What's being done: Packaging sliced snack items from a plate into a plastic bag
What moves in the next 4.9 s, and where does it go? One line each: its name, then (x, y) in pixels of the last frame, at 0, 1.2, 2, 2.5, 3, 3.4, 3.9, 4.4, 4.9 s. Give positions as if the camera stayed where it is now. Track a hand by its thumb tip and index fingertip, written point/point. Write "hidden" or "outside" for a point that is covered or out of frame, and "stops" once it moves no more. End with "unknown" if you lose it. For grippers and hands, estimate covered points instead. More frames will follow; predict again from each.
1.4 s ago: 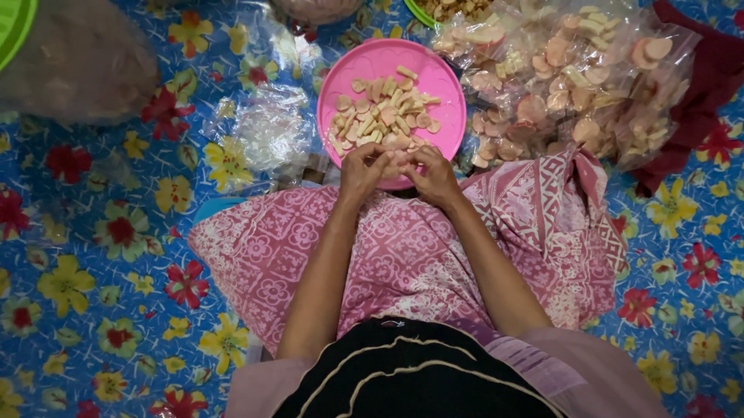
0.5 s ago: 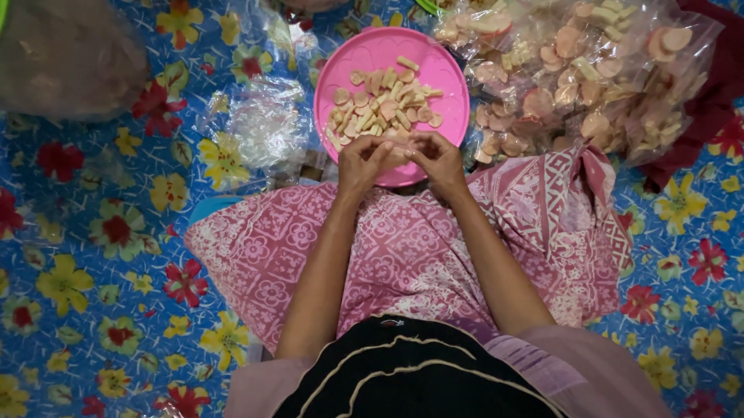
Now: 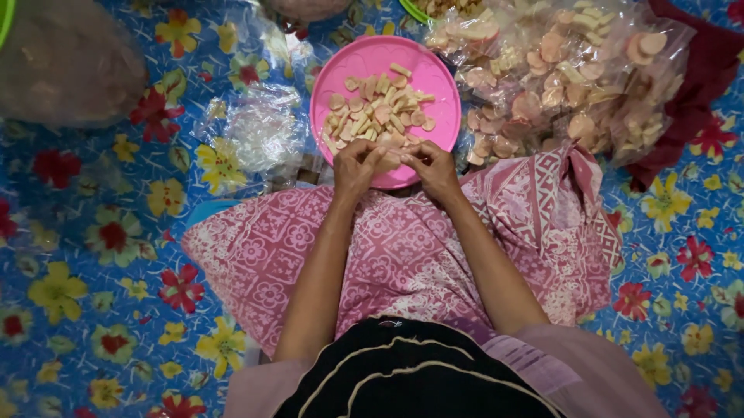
small clear plastic bag of snacks: (391, 152) (492, 51) hidden hidden hidden hidden hidden hidden hidden
small clear plastic bag: hidden hidden hidden hidden hidden (262, 129) (347, 134) (401, 144) (394, 144)
left hand: (384, 148)/(381, 148) (378, 142)/(378, 134) (295, 140)/(292, 130) (269, 173)/(267, 158) (288, 166)/(278, 148) (265, 137)/(264, 139) (330, 142)/(338, 147) (384, 159)/(387, 161) (368, 153)/(361, 125)
right hand: (399, 158)/(402, 152) (494, 38)/(498, 28) (420, 145)/(421, 137) (419, 146)/(419, 138) (417, 145)/(417, 137) (416, 147)/(416, 139) (412, 145)/(408, 137) (444, 128)/(426, 133) (420, 141)/(425, 135)

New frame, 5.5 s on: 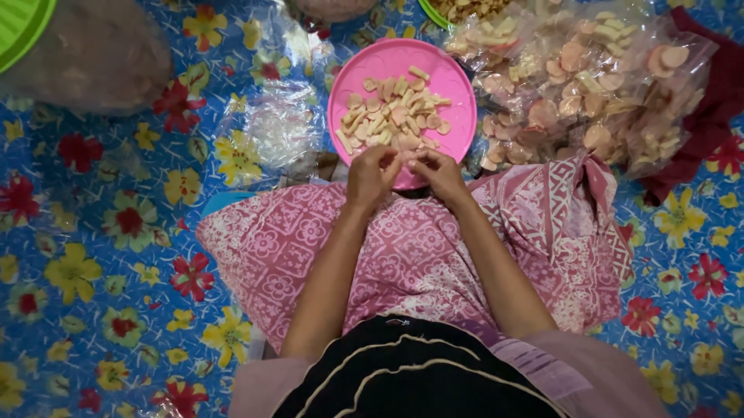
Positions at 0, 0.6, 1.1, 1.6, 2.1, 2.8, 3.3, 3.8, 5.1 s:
small clear plastic bag: (407, 149) (405, 151) (406, 147) (404, 148) (412, 151) (404, 156) (344, 136) (338, 129) (354, 150)
left hand: (403, 161)/(398, 154) (401, 163)/(399, 160) (402, 157)/(394, 156) (393, 144)/(382, 127) (405, 161)/(398, 141) (400, 162)/(400, 152) (335, 131)/(329, 127) (330, 130)/(323, 124) (348, 154)/(343, 146)
right hand: (406, 163)/(409, 157) (401, 168)/(408, 164) (415, 158)/(409, 158) (415, 158)/(413, 150) (421, 169)/(413, 156) (412, 168)/(404, 153) (385, 168)/(378, 154) (379, 163)/(373, 153) (415, 177)/(414, 159)

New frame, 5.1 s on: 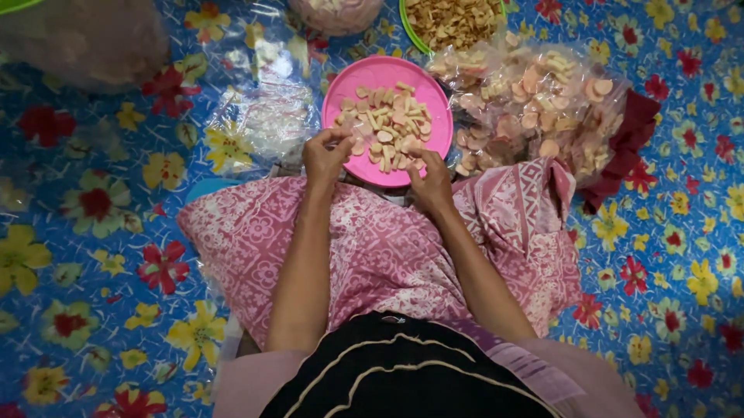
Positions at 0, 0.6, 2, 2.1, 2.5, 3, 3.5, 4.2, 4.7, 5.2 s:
small clear plastic bag: (358, 136) (375, 129) (388, 142) (389, 140) (385, 139) (386, 136) (386, 136) (375, 127) stops
pale yellow snack sticks: hidden (394, 142) (401, 142) (399, 143) (392, 141) (388, 139) (388, 137) (377, 133) stops
left hand: (353, 139)/(348, 131) (376, 133)/(371, 126) (389, 154)/(387, 138) (389, 153)/(388, 133) (387, 143)/(372, 101) (391, 141)/(383, 105) (383, 136)/(376, 107) (364, 129)/(351, 102) (360, 128)/(346, 105) (366, 129)/(354, 105)
right hand: (408, 168)/(409, 151) (385, 156)/(397, 147) (406, 145)/(413, 133) (403, 146)/(410, 134) (398, 149)/(403, 138) (396, 141)/(399, 138) (410, 137)/(411, 135) (425, 141)/(428, 132) (396, 145)/(405, 138) (404, 141)/(409, 133)

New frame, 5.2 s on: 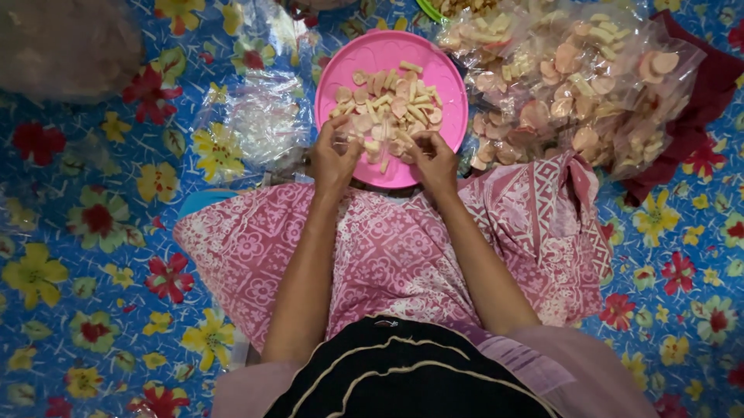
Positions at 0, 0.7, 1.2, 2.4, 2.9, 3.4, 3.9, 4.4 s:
small clear plastic bag: (370, 139) (382, 147) (381, 153) (380, 146) (356, 144) (369, 147) (380, 151) (381, 151)
pale yellow snack sticks: (372, 146) (382, 157) (384, 158) (375, 149) (366, 150) (371, 152) (377, 160) (379, 161)
left hand: (360, 140)/(345, 114) (374, 156)/(363, 127) (377, 154)/(370, 131) (373, 150)/(370, 135) (348, 137)/(339, 123) (365, 151)/(361, 135) (379, 155)/(376, 138) (380, 154)/(377, 139)
right hand: (406, 147)/(412, 138) (402, 150)/(400, 148) (391, 159)/(396, 146) (400, 150)/(407, 134) (416, 160)/(418, 146) (400, 154)/(407, 142) (393, 154)/(397, 141) (393, 155)/(392, 144)

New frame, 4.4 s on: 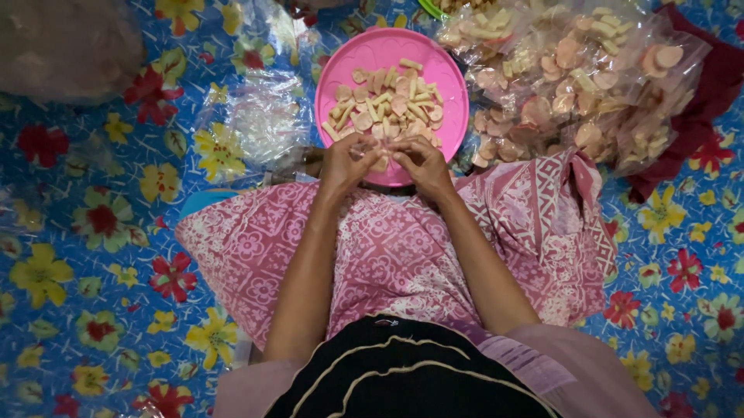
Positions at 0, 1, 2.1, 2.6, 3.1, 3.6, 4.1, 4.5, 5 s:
small clear plastic bag: (381, 152) (383, 162) (397, 142) (390, 144) (387, 161) (385, 150) (512, 55) hidden hidden
pale yellow snack sticks: (379, 163) (377, 176) (398, 146) (392, 151) (384, 164) hidden hidden hidden hidden
left hand: (380, 155)/(377, 140) (386, 167)/(386, 155) (379, 149)/(369, 129) (370, 144)/(359, 123) (380, 157)/(375, 153) (366, 135)/(366, 126) (365, 135)/(361, 119) (354, 134)/(352, 122) (289, 158)/(274, 139)
right hand: (393, 156)/(392, 146) (392, 161)/(393, 152) (415, 132)/(415, 131) (403, 148)/(407, 148) (396, 161)/(398, 159) (403, 156)/(402, 150) (507, 42)/(513, 34) (420, 134)/(422, 126) (414, 143)/(416, 136)

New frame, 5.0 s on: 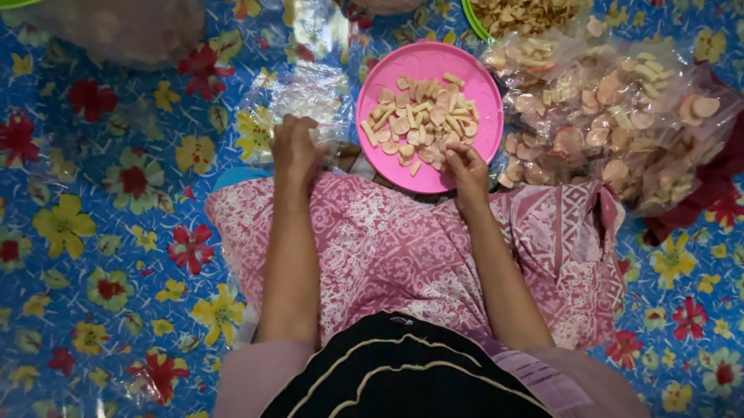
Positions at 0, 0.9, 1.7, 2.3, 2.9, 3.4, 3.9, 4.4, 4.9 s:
small clear plastic bag: hidden hidden (303, 112) (359, 117) (418, 141) (435, 129) (433, 137) (438, 134) (432, 131)
small clear plastic bag: hidden hidden hidden hidden hidden hidden (414, 140) (326, 100) (319, 98)
left hand: (326, 148)/(316, 127) (307, 118)/(295, 106) (287, 105)/(289, 112) (347, 104)/(355, 111) (400, 134)/(398, 135) (425, 167)/(429, 148) (415, 152)/(416, 149) (312, 102)/(315, 101) (413, 141)/(393, 121)
right hand: (449, 152)/(451, 145) (447, 156)/(449, 149) (444, 152)/(446, 145) (443, 151)/(441, 142) (429, 163)/(434, 144) (432, 152)/(438, 145) (444, 146)/(443, 146) (448, 150)/(445, 145) (441, 153)/(439, 148)

